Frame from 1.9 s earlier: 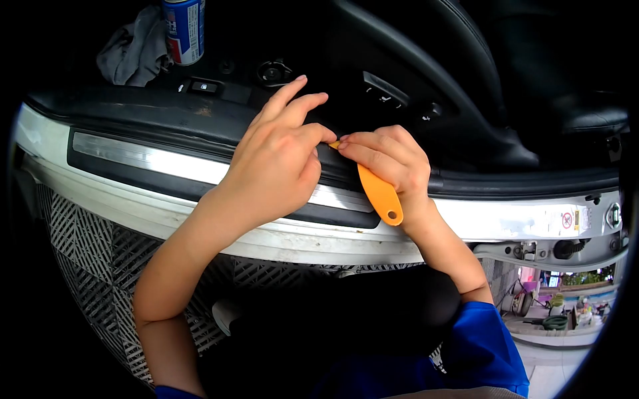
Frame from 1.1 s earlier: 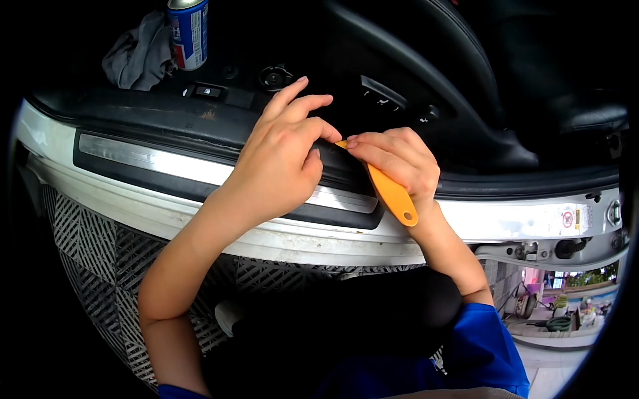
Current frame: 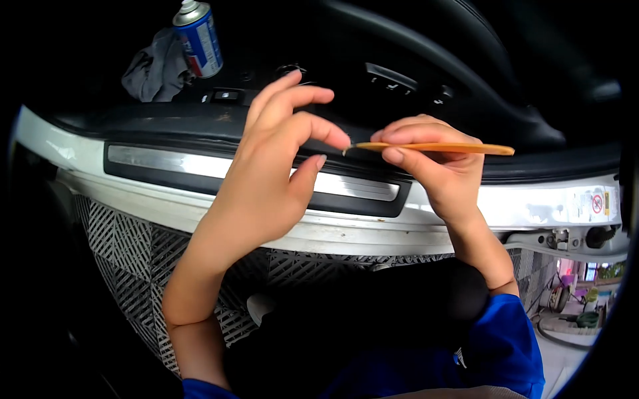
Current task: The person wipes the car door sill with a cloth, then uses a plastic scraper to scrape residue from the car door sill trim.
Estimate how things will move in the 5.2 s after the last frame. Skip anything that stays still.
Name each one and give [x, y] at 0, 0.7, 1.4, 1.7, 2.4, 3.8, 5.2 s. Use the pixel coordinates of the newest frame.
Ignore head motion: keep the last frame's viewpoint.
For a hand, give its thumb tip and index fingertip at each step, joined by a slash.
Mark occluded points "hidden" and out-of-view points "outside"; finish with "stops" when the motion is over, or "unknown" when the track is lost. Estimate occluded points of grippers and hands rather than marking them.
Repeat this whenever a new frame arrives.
orange plastic scraper: [431, 148] [455, 119] [451, 113] [451, 114] [456, 114] [367, 88] [361, 86]
left hand: [316, 158]/[333, 148] [153, 262]/[139, 251] [163, 256]/[161, 244] [166, 258]/[163, 246] [160, 267]/[149, 255] [245, 278]/[302, 293] [241, 257]/[292, 283]
right hand: [385, 155]/[385, 139] [446, 126]/[432, 110] [449, 123]/[434, 104] [448, 122]/[433, 106] [453, 122]/[439, 102] [342, 113]/[350, 102] [338, 111]/[344, 103]

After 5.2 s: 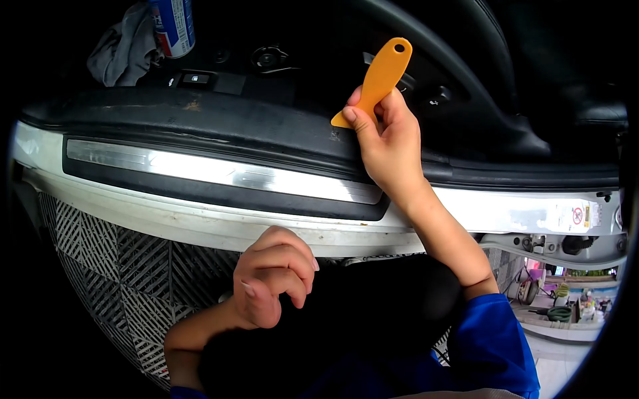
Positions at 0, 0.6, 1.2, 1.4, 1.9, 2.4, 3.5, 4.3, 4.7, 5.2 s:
orange plastic scraper: [377, 84] [378, 98] [380, 94] [379, 99] [402, 161] [394, 153] [405, 150] [392, 142] [398, 141] [400, 146]
right hand: [347, 108]/[354, 100] [348, 119]/[353, 113] [349, 119]/[352, 112] [350, 120]/[355, 113] [361, 149]/[369, 146] [359, 141]/[352, 136] [356, 141]/[353, 137] [353, 137]/[348, 133] [355, 136]/[352, 134] [358, 138]/[355, 133]

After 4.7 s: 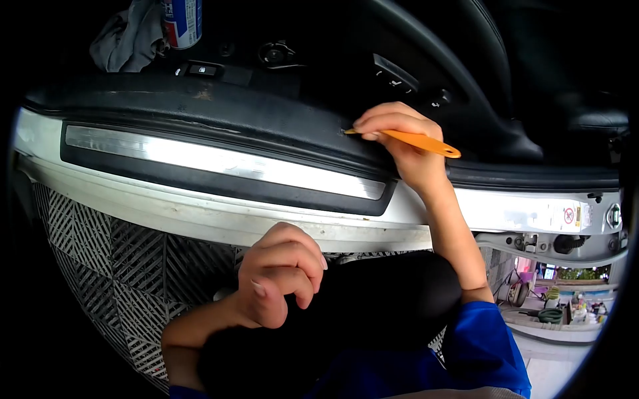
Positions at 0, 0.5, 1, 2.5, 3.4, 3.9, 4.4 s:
orange plastic scraper: [405, 139] [407, 144] [410, 142] [571, 181] [475, 118] [444, 133] [438, 136]
left hand: [258, 290]/[293, 302] [258, 291]/[293, 301] [267, 292]/[297, 300] [347, 272]/[327, 248] [505, 133]/[496, 70] [455, 144]/[448, 138] [446, 147]/[442, 142]
right hand: [364, 133]/[362, 130] [368, 135]/[365, 130] [370, 134]/[367, 129] [584, 196]/[587, 164] [447, 149]/[429, 152] [510, 190]/[510, 171] [514, 194]/[514, 171]

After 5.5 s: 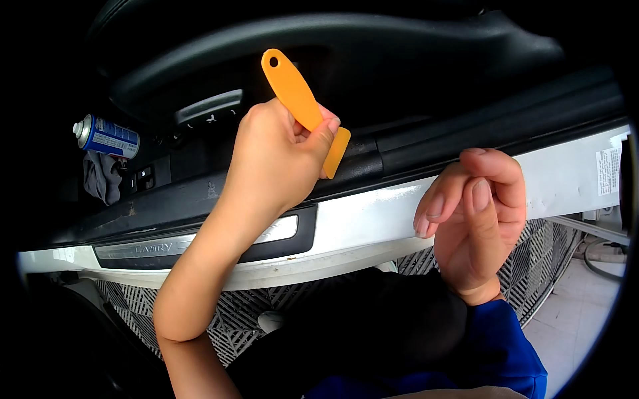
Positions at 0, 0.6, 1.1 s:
orange plastic scraper: [305, 110] [292, 102] [261, 87]
left hand: [336, 121]/[327, 125] [331, 117]/[321, 116] [313, 101]/[306, 95]

